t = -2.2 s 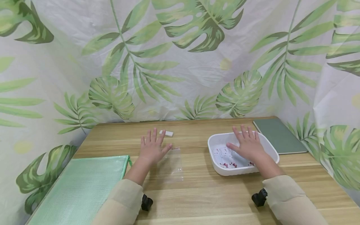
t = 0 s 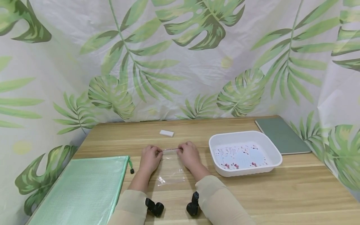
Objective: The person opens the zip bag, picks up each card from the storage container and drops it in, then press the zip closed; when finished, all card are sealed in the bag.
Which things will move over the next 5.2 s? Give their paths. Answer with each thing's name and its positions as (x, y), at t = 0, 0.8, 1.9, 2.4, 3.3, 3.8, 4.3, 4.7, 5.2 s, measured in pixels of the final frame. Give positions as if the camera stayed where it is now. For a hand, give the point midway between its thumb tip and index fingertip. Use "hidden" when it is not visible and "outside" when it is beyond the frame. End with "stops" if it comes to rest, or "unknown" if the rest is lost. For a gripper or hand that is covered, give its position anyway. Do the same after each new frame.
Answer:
clear plastic zip bag: (171, 167) (170, 167) (170, 167) (179, 155) (177, 153) (179, 153) stops
left hand: (156, 151) (156, 152) (167, 144) (169, 141) (171, 143) (172, 143) (174, 144) (174, 145) (169, 145)
right hand: (172, 148) (171, 149) (177, 156) (181, 152) (177, 155) (177, 157) (178, 156) (177, 157) (184, 152)

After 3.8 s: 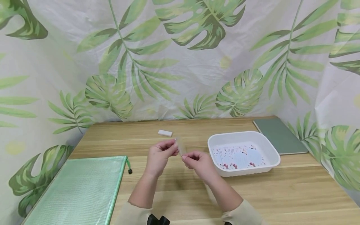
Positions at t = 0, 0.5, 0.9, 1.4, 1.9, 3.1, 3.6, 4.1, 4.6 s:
left hand: (171, 143) (173, 144) (173, 145) (168, 146) (173, 143) (182, 154) (181, 153) stops
right hand: (176, 157) (177, 156) (176, 157) (183, 152) (183, 153) (178, 156) (180, 154) (195, 144) (229, 143)

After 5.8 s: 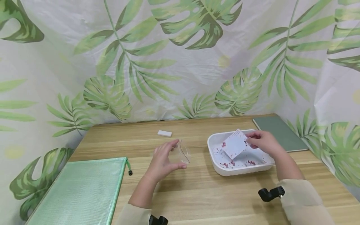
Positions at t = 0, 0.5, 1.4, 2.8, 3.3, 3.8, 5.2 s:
pale blue patterned card: (235, 144) (217, 139) (199, 151) (183, 160) stops
pale blue patterned card: hidden hidden (250, 156) (250, 156) (250, 156) (250, 156) (234, 145)
left hand: (176, 152) (178, 153) (180, 155) stops
right hand: (237, 138) (225, 136) (205, 147) (183, 158) (214, 140) (232, 146) (237, 138)

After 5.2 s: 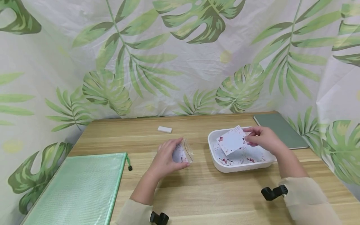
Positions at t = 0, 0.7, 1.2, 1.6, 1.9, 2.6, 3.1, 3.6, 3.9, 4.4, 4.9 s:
pale blue patterned card: (232, 141) (205, 141) (200, 148) (193, 149) (187, 152) (182, 155) stops
pale blue patterned card: hidden hidden hidden (249, 153) (249, 153) (249, 153) (249, 153) (249, 153) (243, 155) (234, 151) (231, 144)
right hand: (235, 135) (213, 140) (208, 145) (199, 146) (192, 148) (183, 153) (214, 137) (225, 145) (226, 146) (228, 143) (232, 136)

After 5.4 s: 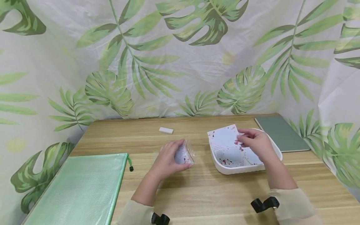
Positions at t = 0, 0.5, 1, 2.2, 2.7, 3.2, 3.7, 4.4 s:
pale blue patterned card: (223, 137) (204, 145) (201, 149) (184, 156) stops
pale blue patterned card: hidden hidden (249, 156) (249, 156) (249, 156) (249, 156) (243, 157) (232, 142)
right hand: (230, 133) (212, 143) (206, 145) (185, 152) (214, 140) (227, 147) (227, 147) (234, 136)

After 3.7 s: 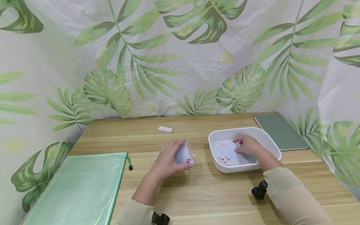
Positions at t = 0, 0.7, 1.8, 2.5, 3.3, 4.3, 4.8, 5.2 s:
pale blue patterned card: (241, 156) (231, 141) (203, 149) (192, 153) (182, 156) stops
right hand: (227, 146) (233, 135) (212, 142) (197, 147) (183, 152) (222, 146) (223, 146) (227, 138)

